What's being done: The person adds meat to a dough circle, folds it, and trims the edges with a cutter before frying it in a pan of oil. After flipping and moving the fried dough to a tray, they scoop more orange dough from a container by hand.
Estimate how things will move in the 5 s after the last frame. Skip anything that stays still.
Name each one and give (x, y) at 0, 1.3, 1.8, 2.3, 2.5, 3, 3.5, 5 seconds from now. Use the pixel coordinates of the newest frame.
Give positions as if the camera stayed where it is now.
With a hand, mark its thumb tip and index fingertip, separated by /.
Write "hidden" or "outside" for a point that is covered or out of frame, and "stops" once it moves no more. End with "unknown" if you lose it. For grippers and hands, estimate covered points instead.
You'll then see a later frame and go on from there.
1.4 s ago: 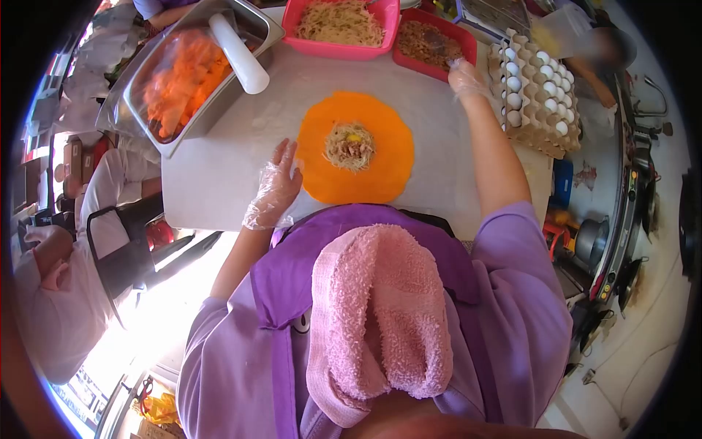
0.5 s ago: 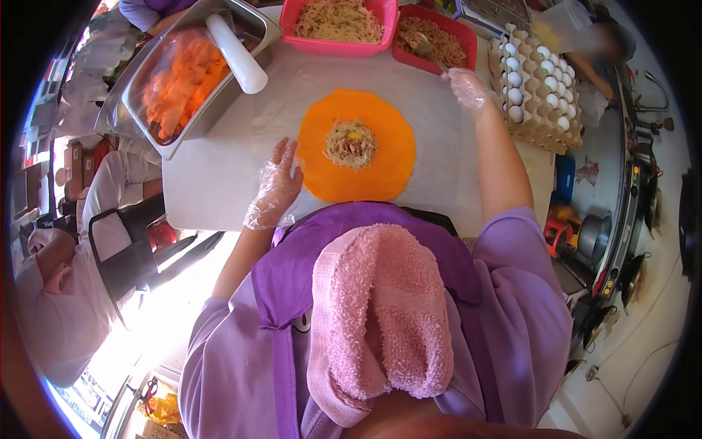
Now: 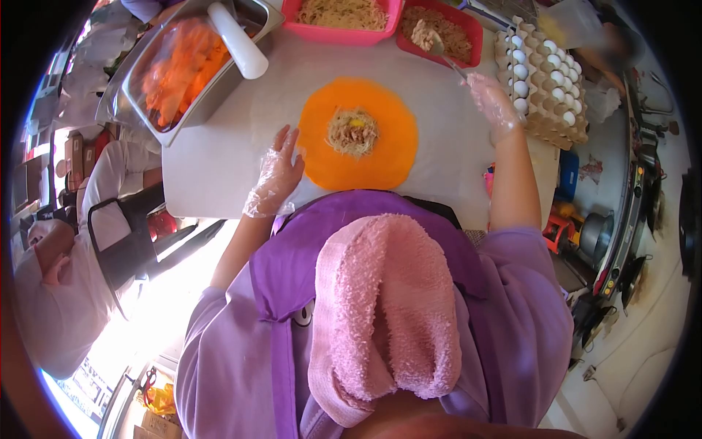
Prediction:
metal serving spoon: (449, 60) (419, 82) (474, 53) (473, 58) (463, 49) (444, 35) (430, 43) (386, 126)
left hand: (299, 155)/(296, 131) (310, 143)/(313, 122) (319, 133)/(321, 128) (327, 130)/(323, 127) (348, 136)/(345, 131) (340, 138)/(341, 127) (324, 144)/(326, 130) (339, 145)/(349, 118)
right hand: (467, 77)/(462, 83) (449, 103)/(443, 98) (489, 76)/(487, 66) (487, 73)/(484, 71) (481, 60)/(480, 60) (460, 42)/(456, 41) (441, 49)/(440, 48) (415, 130)/(404, 124)

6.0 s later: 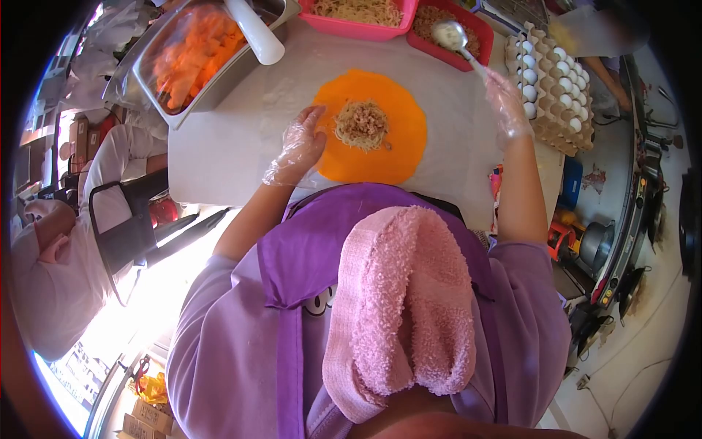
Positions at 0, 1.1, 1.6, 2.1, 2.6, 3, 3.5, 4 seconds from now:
left hand: (319, 133)/(324, 108) (326, 143)/(325, 111) (349, 154)/(349, 95) (360, 150)/(361, 91) (363, 144)/(360, 96) (364, 144)/(354, 94) (348, 137)/(346, 100) (348, 140)/(341, 106)
right hand: (483, 78)/(478, 72) (391, 130)/(391, 124) (369, 138)/(370, 97) (363, 153)/(368, 94) (368, 146)/(363, 97) (372, 140)/(364, 104) (367, 125)/(359, 117) (385, 125)/(380, 119)

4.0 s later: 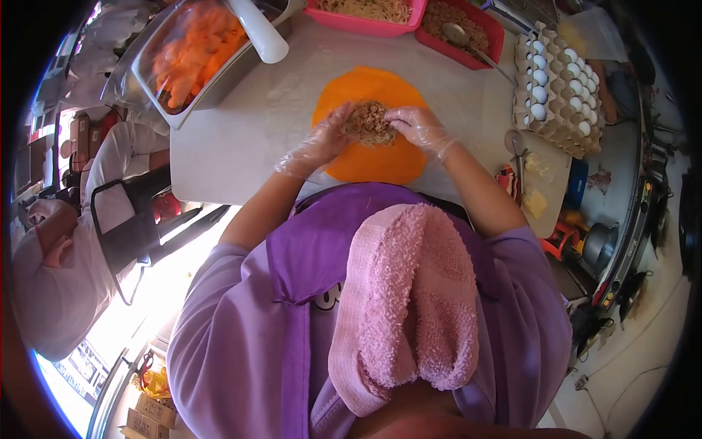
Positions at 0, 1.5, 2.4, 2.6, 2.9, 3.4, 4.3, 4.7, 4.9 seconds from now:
left hand: (354, 138)/(348, 103) (362, 150)/(373, 104) (334, 137)/(320, 99) (333, 133)/(324, 99) (347, 143)/(342, 106) (345, 141)/(339, 93) (337, 115)/(333, 91) (329, 126)/(329, 114) (328, 133)/(327, 117)
right hand: (392, 124)/(387, 118) (386, 147)/(380, 107) (357, 114)/(357, 92) (363, 116)/(360, 101) (384, 104)/(379, 89) (400, 138)/(393, 93) (409, 125)/(396, 108) (427, 93)/(423, 80) (485, 53)/(488, 45)

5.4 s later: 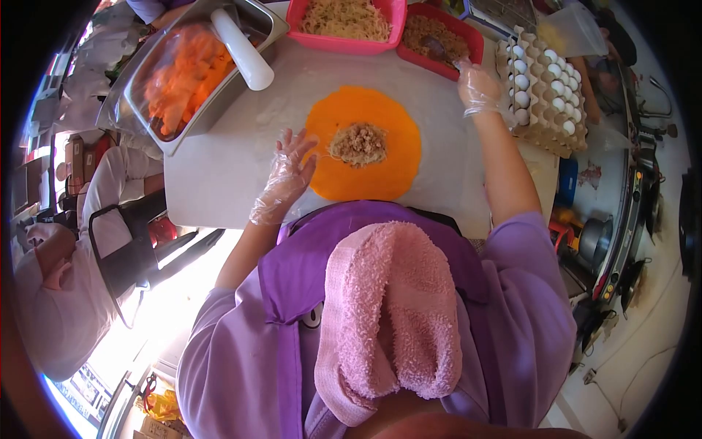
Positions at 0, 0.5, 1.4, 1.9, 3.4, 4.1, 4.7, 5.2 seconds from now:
metal serving spoon: (449, 59) (438, 59) (397, 138) (390, 139) (459, 66) stops
left hand: (314, 159)/(315, 143) (317, 159)/(320, 142) (316, 157)/(318, 142) (316, 160)/(318, 145) (293, 231)/(304, 204) (297, 190)/(297, 166) (299, 187)/(305, 178) (352, 153)/(354, 143)
right hand: (465, 70)/(466, 62) (450, 70)/(451, 63) (423, 146)/(419, 140) (425, 150)/(412, 138) (400, 153)/(391, 143) (388, 184)/(374, 168) (368, 190)/(375, 186) (375, 196)/(380, 197)

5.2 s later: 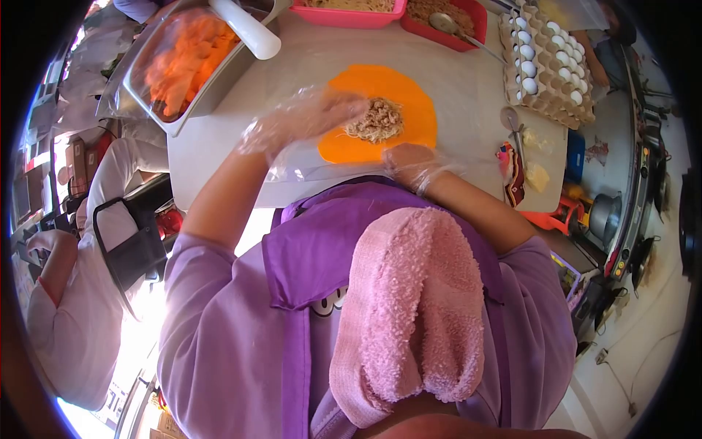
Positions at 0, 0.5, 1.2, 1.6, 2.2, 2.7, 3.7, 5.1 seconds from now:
orange dough circle: (377, 117) (378, 117) (378, 114) (373, 104) (375, 105) (375, 102) (377, 93) (371, 94)
clear plastic sheet: (375, 120) (378, 120) (377, 115) (368, 106) (364, 99) (364, 95) (363, 78) (370, 81)
left hand: (366, 115)/(365, 109) (386, 141)/(402, 122) (388, 122)/(395, 110) (352, 86)/(355, 67) (353, 151)/(360, 129) (370, 150)/(389, 129) (381, 120)/(390, 76) (369, 117)/(369, 76)
right hand: (389, 165)/(393, 166) (394, 167)/(394, 167) (388, 161)/(393, 163) (390, 136)/(364, 126) (380, 106)/(384, 98) (381, 99)/(371, 91) (377, 76)/(358, 68) (384, 103)/(387, 73)

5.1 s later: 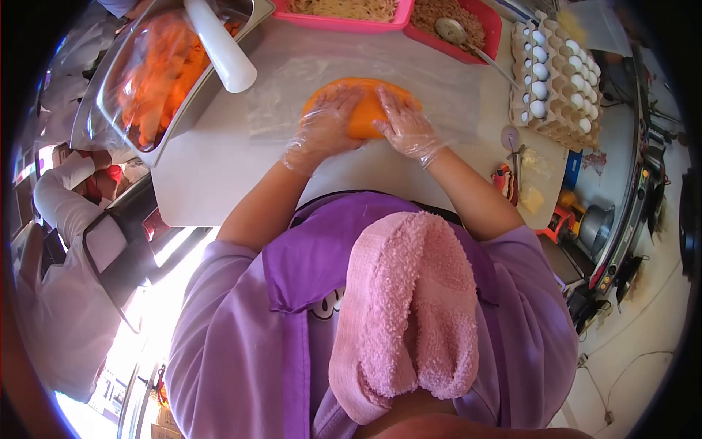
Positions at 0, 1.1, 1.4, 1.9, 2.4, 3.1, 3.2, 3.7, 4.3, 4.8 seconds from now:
orange dough circle: (363, 109) (363, 111) (365, 109) (367, 113) (365, 117) (360, 117) (357, 115) hidden hidden (354, 125)
clear plastic sheet: (363, 97) (362, 98) (364, 96) (365, 98) (363, 102) (355, 103) (354, 100) (345, 95) (343, 108) (340, 111)
left hand: (360, 138)/(362, 92) (365, 113)/(370, 92) (372, 108)/(372, 83) (348, 109)/(346, 86) (364, 106)/(363, 92) (380, 132)/(378, 101) (380, 143)/(388, 110) unknown
right hand: (378, 123)/(383, 87) (369, 112)/(373, 78) (363, 108)/(371, 73) (382, 106)/(391, 73) (373, 102)/(392, 72) (380, 59)/(377, 35) (384, 55)/(380, 38) (393, 63)/(392, 60) (403, 81)/(393, 73) (395, 86)/(390, 80)

